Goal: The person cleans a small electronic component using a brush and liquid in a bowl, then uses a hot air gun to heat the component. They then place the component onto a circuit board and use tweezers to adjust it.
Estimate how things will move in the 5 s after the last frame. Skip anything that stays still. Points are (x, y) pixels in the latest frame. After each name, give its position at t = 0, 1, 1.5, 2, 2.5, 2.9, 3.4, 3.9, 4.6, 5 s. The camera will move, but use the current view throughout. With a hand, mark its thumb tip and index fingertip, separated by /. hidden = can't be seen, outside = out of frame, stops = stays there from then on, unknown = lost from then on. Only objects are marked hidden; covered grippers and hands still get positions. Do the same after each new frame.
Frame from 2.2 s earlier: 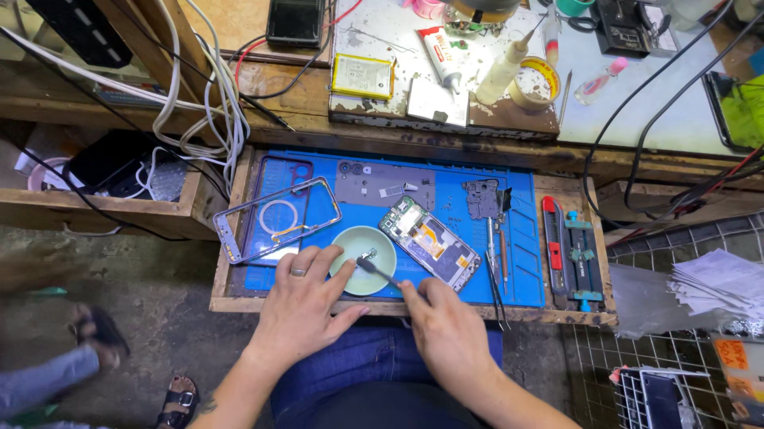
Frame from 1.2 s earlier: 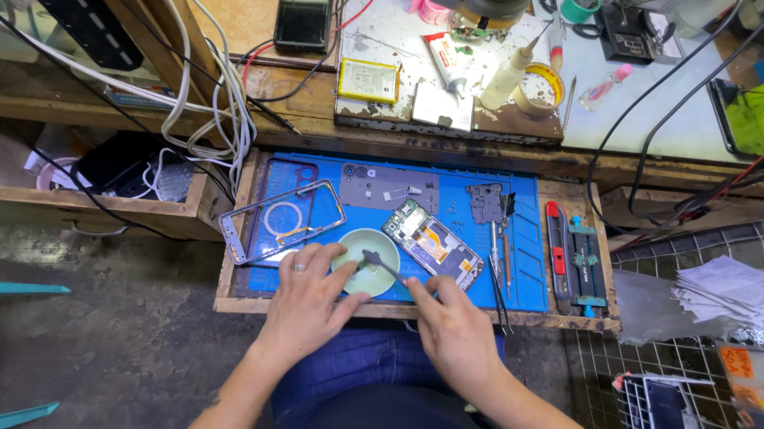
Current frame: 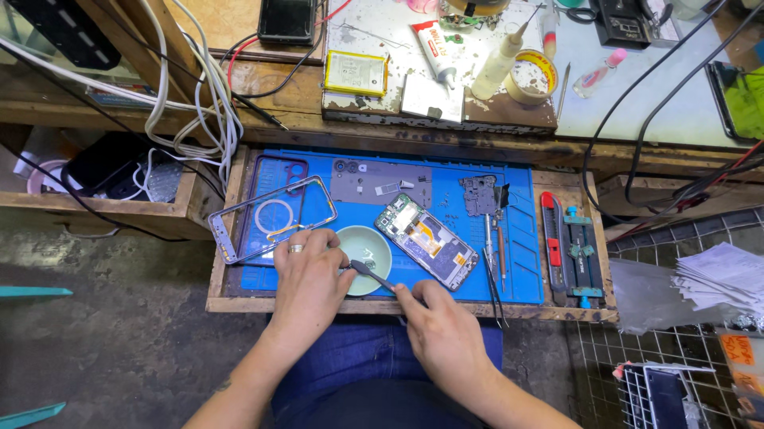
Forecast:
dark toothbrush: (387, 286) (387, 283) (397, 270) (394, 272) (392, 279) (395, 273) (397, 271) (393, 273) (389, 273) (387, 278)

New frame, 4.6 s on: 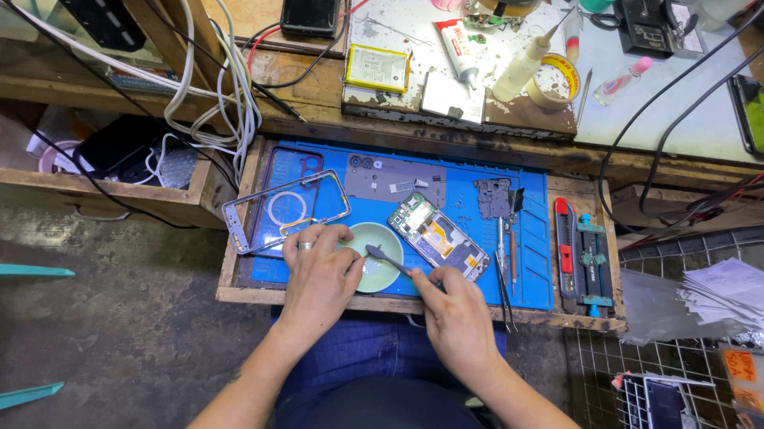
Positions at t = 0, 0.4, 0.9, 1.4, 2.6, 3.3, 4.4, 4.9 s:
dark toothbrush: (402, 268) (400, 273) (405, 265) (407, 268) (407, 264) (403, 270) (424, 254) (399, 268)
right hand: (428, 301)/(412, 271) (427, 303)/(413, 271) (431, 296)/(416, 267) (433, 304)/(418, 273) (432, 294)/(417, 262) (429, 295)/(415, 266) (448, 289)/(435, 257) (428, 298)/(410, 269)

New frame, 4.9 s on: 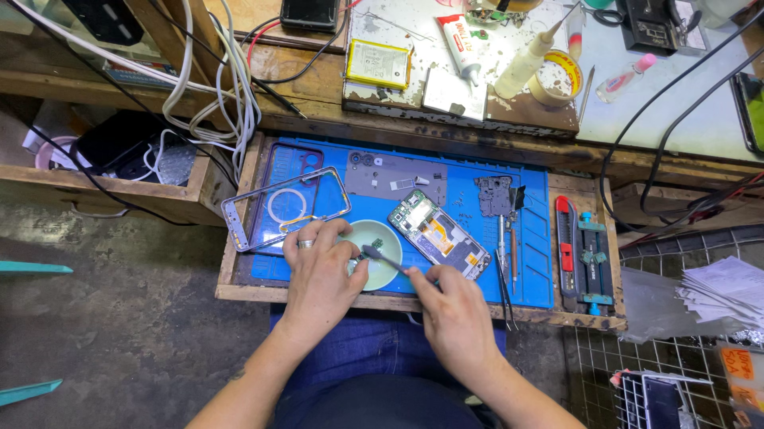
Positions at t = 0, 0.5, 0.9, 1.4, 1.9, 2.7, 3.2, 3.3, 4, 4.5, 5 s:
dark toothbrush: (400, 268) (403, 265) (401, 268) (403, 264) (405, 265) (402, 265) (408, 263) (407, 270) (475, 243) (544, 275) hidden
left hand: (365, 267)/(354, 258) (365, 267)/(355, 259) (364, 265)/(354, 257) (361, 263)/(354, 263) (364, 261)/(352, 256) (370, 266)/(356, 259) (369, 264)/(357, 251) (362, 263)/(353, 251) (367, 274)/(353, 257) (364, 267)/(354, 258) (349, 266)/(341, 253)
right hand: (429, 299)/(411, 270) (431, 297)/(415, 266) (431, 294)/(415, 266) (433, 295)/(416, 264) (429, 297)/(416, 266) (430, 294)/(417, 262) (436, 298)/(421, 266) (432, 304)/(417, 272) (492, 270)/(482, 245) (551, 290)/(556, 268) (510, 86)/(555, 59)

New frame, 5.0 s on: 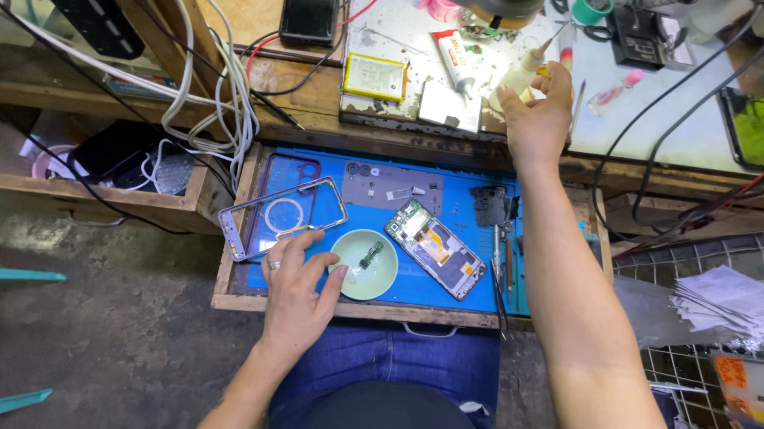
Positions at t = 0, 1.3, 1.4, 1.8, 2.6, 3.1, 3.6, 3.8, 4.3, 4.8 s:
needle-tip squeeze bottle: (517, 81) (433, 228) (428, 229) (429, 222) (466, 223) (527, 175) (516, 81) stops
black tweezers: (499, 302) (499, 302) (499, 302) (499, 302) (499, 302) (499, 302) (499, 302) (499, 302) (511, 282) (505, 273)
left hand: (344, 269)/(336, 257) (363, 277)/(350, 258) (363, 277)/(349, 257) (363, 275)/(351, 256) (356, 276)/(346, 263) (357, 265)/(343, 255) (346, 270)/(338, 257) (341, 274)/(335, 258) (342, 277)/(340, 262) (349, 281)/(344, 261)
right hand: (503, 89)/(547, 64) (443, 232)/(433, 208) (442, 233)/(431, 210) (446, 227)/(433, 203) (466, 238)/(470, 208) (512, 190)/(531, 161) (501, 96)/(529, 78) (531, 180)/(538, 168) (514, 300)/(518, 277) (504, 293)/(509, 274)

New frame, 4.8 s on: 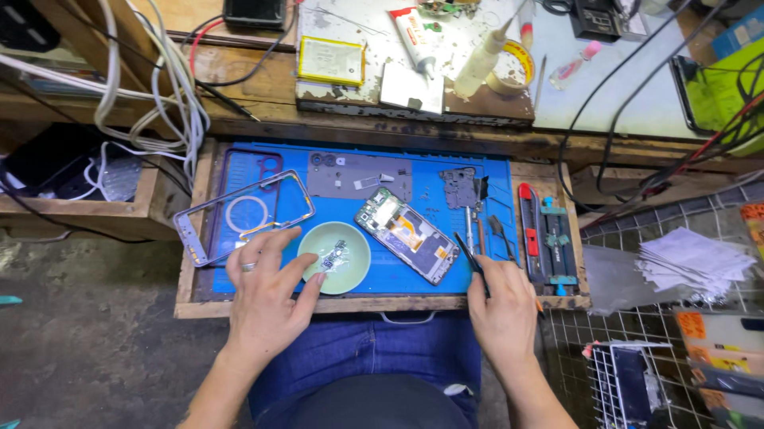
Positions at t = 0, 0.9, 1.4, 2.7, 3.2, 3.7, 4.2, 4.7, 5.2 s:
dark toothbrush: (510, 253) (400, 266) (350, 263) (362, 259) (352, 259) (345, 270) (345, 269) (357, 262) (352, 268)
black tweezers: (470, 256) (447, 272) stops
left hand: (321, 280)/(314, 260) (330, 279)/(315, 267) (330, 272)/(315, 266) (322, 267)/(313, 264) (330, 270)/(316, 259) (323, 264)/(314, 261) (324, 266)/(315, 263) stops
right hand: (477, 276)/(480, 257) (428, 282)/(415, 253) (389, 286)/(368, 256) (394, 283)/(376, 254) (387, 287)/(367, 255) (382, 294)/(360, 265) (381, 292)/(361, 263) (389, 286)/(374, 258) (386, 292)/(367, 264)

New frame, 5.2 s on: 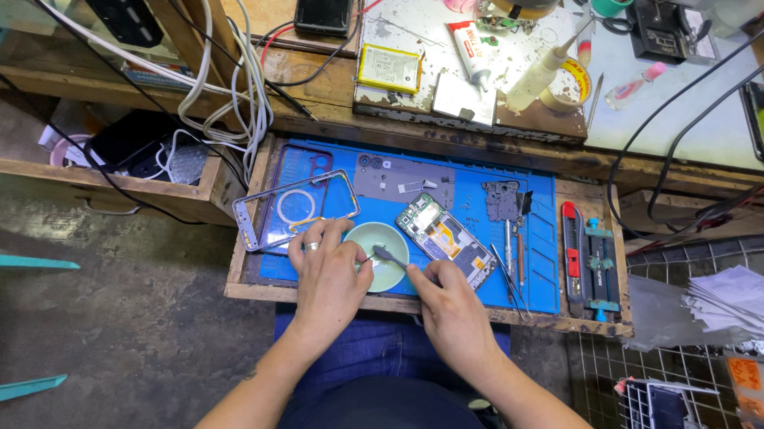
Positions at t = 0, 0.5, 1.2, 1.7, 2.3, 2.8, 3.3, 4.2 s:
left hand: (368, 267)/(359, 260) (370, 269)/(360, 261) (369, 268)/(360, 263) (368, 268)/(359, 263) (368, 268)/(359, 261) (369, 270)/(356, 258) (369, 264)/(366, 243) (371, 267)/(360, 258)

